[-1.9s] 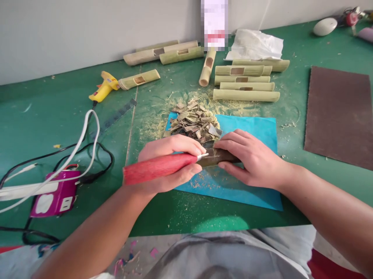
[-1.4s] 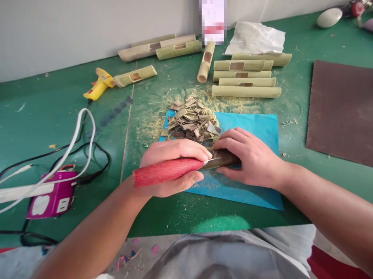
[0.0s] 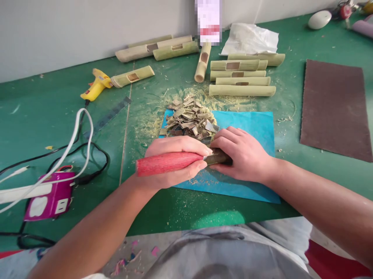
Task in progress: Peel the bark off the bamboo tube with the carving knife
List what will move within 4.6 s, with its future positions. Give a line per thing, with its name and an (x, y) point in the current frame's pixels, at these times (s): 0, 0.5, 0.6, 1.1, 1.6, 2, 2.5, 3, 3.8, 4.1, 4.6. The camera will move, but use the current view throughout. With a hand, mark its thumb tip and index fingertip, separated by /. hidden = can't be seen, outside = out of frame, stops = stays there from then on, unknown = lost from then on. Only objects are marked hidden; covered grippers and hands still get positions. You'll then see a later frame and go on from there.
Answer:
red-handled carving knife: (171, 162) (162, 170) (156, 169) (142, 159) (148, 171) (144, 162) (142, 162) (143, 162) (147, 167) (147, 163) (131, 167)
dark bamboo tube with bark: (212, 158) (209, 157) (207, 158) (203, 156) stops
left hand: (205, 162)/(208, 159) (200, 161)/(203, 163) (195, 160)/(198, 164) (183, 151)/(185, 156) (189, 155)/(192, 160) (181, 149)/(184, 156) (181, 149)/(185, 157) (183, 149)/(186, 158) (190, 159)/(190, 164) (189, 156)/(189, 163) (178, 157)/(177, 161)

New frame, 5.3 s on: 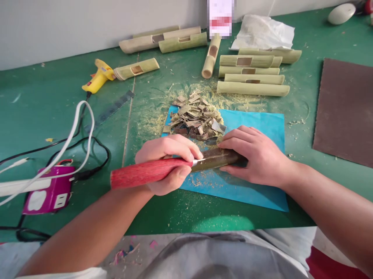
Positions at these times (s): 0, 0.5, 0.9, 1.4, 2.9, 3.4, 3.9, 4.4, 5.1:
red-handled carving knife: (155, 170) (154, 169) (150, 171) (154, 177) (149, 179) (155, 173) (142, 178) (153, 178) (158, 176)
left hand: (198, 167)/(196, 163) (200, 163)/(197, 164) (194, 160)/(195, 166) (200, 164)/(198, 172) (199, 165)/(195, 172) (203, 162)/(199, 170) (191, 164)/(189, 172) (203, 165)/(199, 174) (207, 165)/(203, 171)

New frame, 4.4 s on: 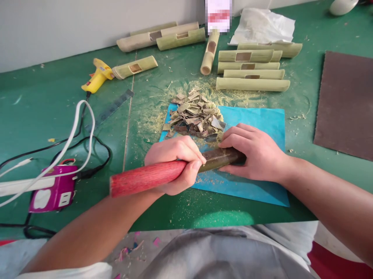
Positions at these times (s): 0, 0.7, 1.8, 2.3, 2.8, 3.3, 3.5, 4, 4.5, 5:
red-handled carving knife: (154, 175) (159, 173) (159, 171) (162, 172) (154, 174) (158, 159) (156, 153) (165, 150) (163, 150) (168, 155)
dark bamboo tube with bark: (213, 159) (215, 159) (215, 159) (215, 159) (214, 160) (212, 155) (211, 154) (210, 156) stops
left hand: (203, 162)/(199, 171) (207, 161)/(204, 167) (206, 158)/(203, 166) (207, 160)/(203, 169) (201, 160)/(197, 170) (202, 143)/(199, 150) (198, 136)/(196, 145) (204, 134)/(199, 144) (198, 133)/(198, 144) (202, 135)/(197, 148)
right hand: (219, 168)/(221, 152) (218, 167)/(222, 153) (219, 168)/(220, 153) (219, 168)/(221, 153) (219, 168)/(221, 153) (214, 163)/(222, 154) (213, 164)/(222, 155) (211, 164)/(221, 159) stops

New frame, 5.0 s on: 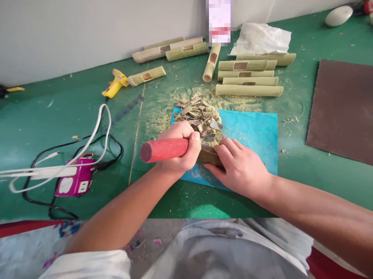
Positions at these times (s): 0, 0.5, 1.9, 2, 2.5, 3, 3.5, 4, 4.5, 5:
red-handled carving knife: (169, 149) (160, 140) (157, 139) (150, 133) (162, 135) (163, 135) (163, 135) (161, 136) (166, 128) (165, 135)
left hand: (198, 133)/(194, 145) (194, 127)/(193, 140) (190, 130)/(185, 143) (182, 126)/(178, 142) (191, 126)/(190, 136) unknown

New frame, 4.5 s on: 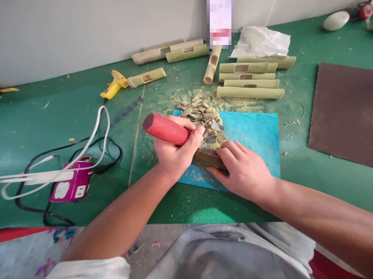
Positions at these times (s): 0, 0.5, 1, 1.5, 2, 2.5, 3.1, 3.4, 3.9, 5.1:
red-handled carving knife: (169, 131) (168, 139) (167, 134) (170, 134) (169, 132) (165, 127) (169, 134) (175, 142) (163, 134) (169, 141)
left hand: (201, 129)/(196, 133) (200, 131)/(196, 145) (198, 127)/(197, 137) (200, 129)/(198, 143) (198, 125)/(198, 137) (195, 127)/(192, 142) (201, 127)/(197, 139) (204, 132)/(200, 143) (196, 125)/(195, 137) (199, 130)/(197, 141)
right hand: (209, 166)/(218, 162) (208, 167)/(217, 163) (209, 166)/(217, 163) (208, 167)/(216, 163) (208, 166)/(217, 163) (208, 167)/(217, 161) (214, 163)/(214, 153) (210, 166)/(213, 156) (209, 165)/(213, 156) (209, 167)/(214, 161)

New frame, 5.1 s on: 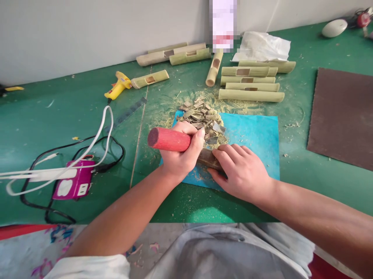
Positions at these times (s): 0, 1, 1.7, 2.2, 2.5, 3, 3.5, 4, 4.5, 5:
red-handled carving knife: (173, 140) (180, 142) (177, 143) (163, 135) (174, 136) (178, 131) (176, 132) (181, 139) (176, 141) (174, 142)
left hand: (202, 131)/(199, 141) (200, 137)/(195, 150) (204, 135)/(202, 144) (195, 127)/(194, 138) (203, 129)/(200, 140) (200, 132)/(195, 146) (204, 128)/(202, 140) (207, 133)/(203, 142) (204, 133)/(201, 142) (203, 133)/(199, 144)

